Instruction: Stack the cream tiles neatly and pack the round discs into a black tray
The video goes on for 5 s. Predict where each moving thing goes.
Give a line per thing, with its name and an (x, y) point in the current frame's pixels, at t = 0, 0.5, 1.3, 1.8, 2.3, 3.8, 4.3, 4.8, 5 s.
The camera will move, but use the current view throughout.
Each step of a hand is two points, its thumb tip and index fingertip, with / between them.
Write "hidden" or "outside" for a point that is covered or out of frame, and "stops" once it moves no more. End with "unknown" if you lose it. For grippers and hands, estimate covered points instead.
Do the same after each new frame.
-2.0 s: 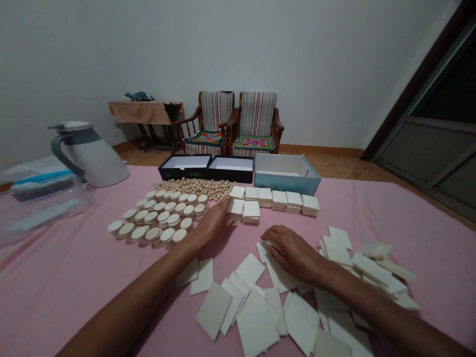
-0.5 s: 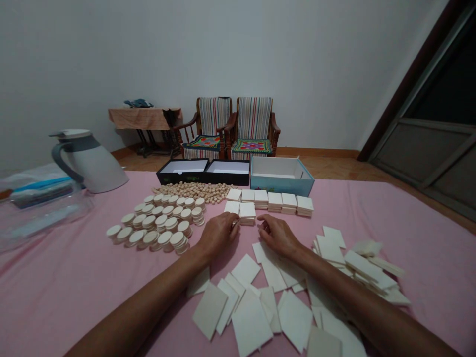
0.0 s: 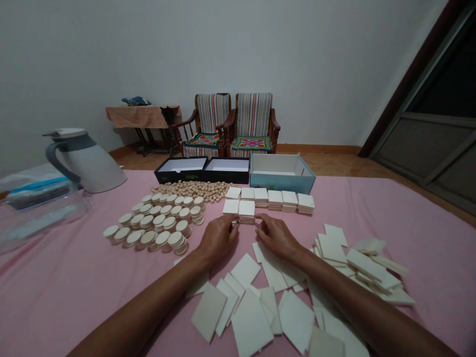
cream square tile: hidden hidden (328, 245) (304, 246) (303, 245) (259, 215) (259, 215) hidden hidden
cream square tile: (258, 251) (258, 251) (258, 251) (258, 251) (258, 251) (261, 249) (267, 215) (261, 216) (262, 215)
left hand: (237, 225)/(242, 220) (231, 238)/(234, 234) (231, 245)/(232, 243) (230, 246)/(232, 246) (229, 248)/(233, 248) stops
right hand: (260, 230)/(253, 219) (316, 241)/(304, 230) (337, 261)/(327, 245) (306, 220)/(300, 218) (308, 257)/(302, 241) (273, 257)/(262, 242) (273, 219)/(276, 222) (274, 224)/(269, 215) (273, 224)/(266, 213)

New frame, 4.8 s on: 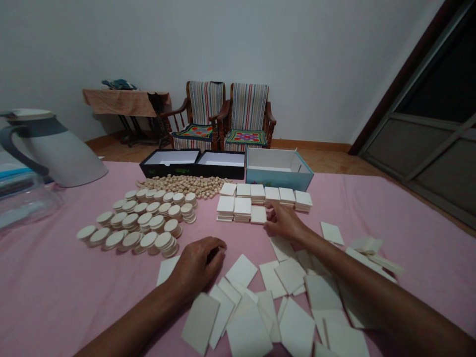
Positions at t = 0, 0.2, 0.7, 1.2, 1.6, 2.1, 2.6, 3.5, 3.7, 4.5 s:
cream square tile: (282, 248) (282, 248) (280, 247) (270, 220) (259, 210) stops
cream square tile: (290, 275) (290, 275) (290, 275) (290, 275) (290, 275) (290, 275) (290, 275) (279, 281) (277, 279) (266, 216)
right hand: (271, 222)/(265, 213) (269, 222)/(263, 211) (292, 249)/(285, 238) (277, 217)/(277, 212) (273, 207)/(269, 203) (272, 233)/(262, 230) (272, 225)/(267, 222) (287, 296)/(267, 269) (284, 296)/(268, 270) (265, 228)/(265, 212)

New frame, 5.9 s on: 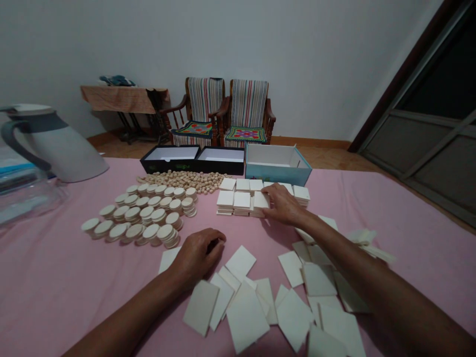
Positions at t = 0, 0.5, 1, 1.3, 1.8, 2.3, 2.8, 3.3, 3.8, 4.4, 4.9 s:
cream square tile: hidden hidden (303, 233) (304, 232) (262, 203) (259, 200) stops
cream rectangular tile: outside outside outside outside outside outside outside outside (307, 301) (303, 276) (316, 299)
left hand: (221, 244)/(226, 243) (221, 244)/(226, 243) (221, 244)/(226, 243) (222, 243)/(227, 243) (221, 244)/(226, 244) (222, 243)/(227, 243) (226, 243)/(228, 242) (273, 320)/(280, 295) (290, 314)/(293, 291) (283, 307)/(287, 285) (289, 328)/(293, 297)
right hand: (265, 209)/(263, 196) (272, 209)/(266, 204) (313, 239)/(293, 224) (315, 242)/(296, 227) (264, 213)/(262, 197) (287, 220)/(281, 211) (317, 262)/(304, 244) outside/(321, 300) (319, 338)/(295, 274) (308, 304)/(302, 255) (343, 338)/(338, 291)

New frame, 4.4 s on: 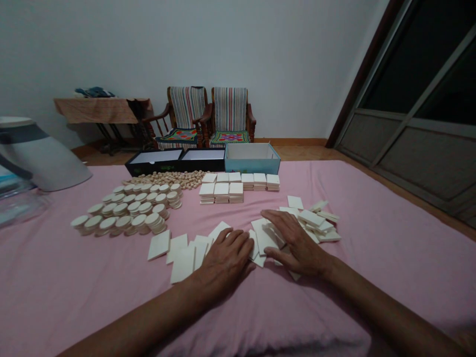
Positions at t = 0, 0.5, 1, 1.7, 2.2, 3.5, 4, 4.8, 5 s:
cream square tile: hidden hidden hidden (255, 213) (255, 213) (252, 214) (250, 205) (247, 191) (247, 191)
cream rectangular tile: (266, 236) (273, 249) (278, 232) hidden hidden hidden hidden hidden hidden
left hand: (253, 265)/(256, 248) (257, 278)/(260, 254) (273, 257)/(285, 246) (233, 231)/(236, 228) (216, 225)/(222, 223) (227, 233)/(229, 233) (231, 241)/(237, 220) (228, 244)/(238, 223) (226, 240)/(234, 221)
right hand: (269, 255)/(263, 220) (292, 272)/(287, 239) (306, 252)/(299, 232) (290, 206)/(288, 192) (277, 195)/(273, 179) (266, 221)/(246, 212) unknown

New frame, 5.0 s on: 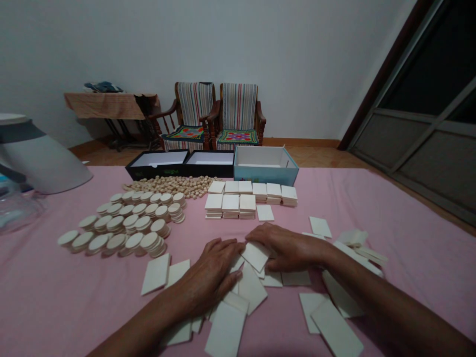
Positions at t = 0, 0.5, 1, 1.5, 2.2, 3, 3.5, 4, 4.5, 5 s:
cream square tile: (256, 255) (266, 210) (264, 211) (262, 209) (262, 209) hidden hidden hidden hidden hidden
cream square tile: (274, 246) (274, 246) (274, 246) (274, 246) (272, 221) (263, 211) (263, 209) (262, 209) hidden hidden
cream square tile: (257, 261) (257, 261) (257, 261) (257, 261) (257, 261) (257, 261) (257, 261) (255, 259) (269, 211) (264, 207)
right hand: (270, 271)/(247, 243) (267, 222)/(266, 202) (272, 219)/(266, 206) (275, 226)/(272, 218) (279, 217)/(270, 214) (272, 222)/(269, 211) (269, 220)/(267, 207) (263, 251)/(263, 243) (272, 206)/(271, 210) (274, 202)/(271, 203)

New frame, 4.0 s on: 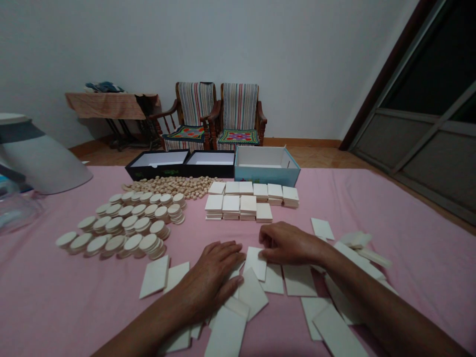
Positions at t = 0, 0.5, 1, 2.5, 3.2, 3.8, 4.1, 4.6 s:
cream square tile: (256, 262) (270, 213) (265, 209) (264, 208) (264, 208) hidden hidden hidden
cream square tile: hidden (312, 253) (312, 253) (307, 254) (279, 213) (263, 206) stops
cream square tile: (295, 255) (295, 255) (295, 255) (295, 255) (295, 255) (295, 255) (296, 256) (274, 213)
right hand: (264, 253)/(264, 245) (274, 208)/(273, 211) (276, 204)/(272, 204) (327, 263)/(299, 243) (284, 225)/(277, 209) (291, 227)/(279, 220) (321, 267)/(291, 249) (282, 225)/(276, 209)

